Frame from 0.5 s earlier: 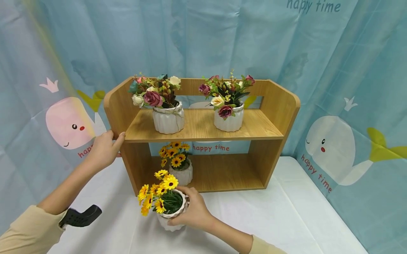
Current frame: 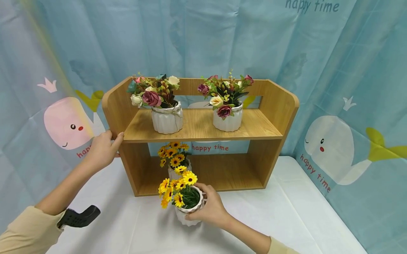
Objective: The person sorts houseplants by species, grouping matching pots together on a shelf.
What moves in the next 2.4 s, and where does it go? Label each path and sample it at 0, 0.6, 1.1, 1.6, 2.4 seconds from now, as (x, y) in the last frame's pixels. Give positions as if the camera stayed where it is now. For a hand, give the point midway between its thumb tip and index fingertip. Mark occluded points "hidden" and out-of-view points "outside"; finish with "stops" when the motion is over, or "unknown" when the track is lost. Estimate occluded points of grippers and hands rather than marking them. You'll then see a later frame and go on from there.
white pot of yellow sunflowers: (186, 200) (201, 189) (210, 180) (218, 170) (221, 164)
right hand: (184, 202) (200, 191) (209, 181) (216, 170) (218, 165)

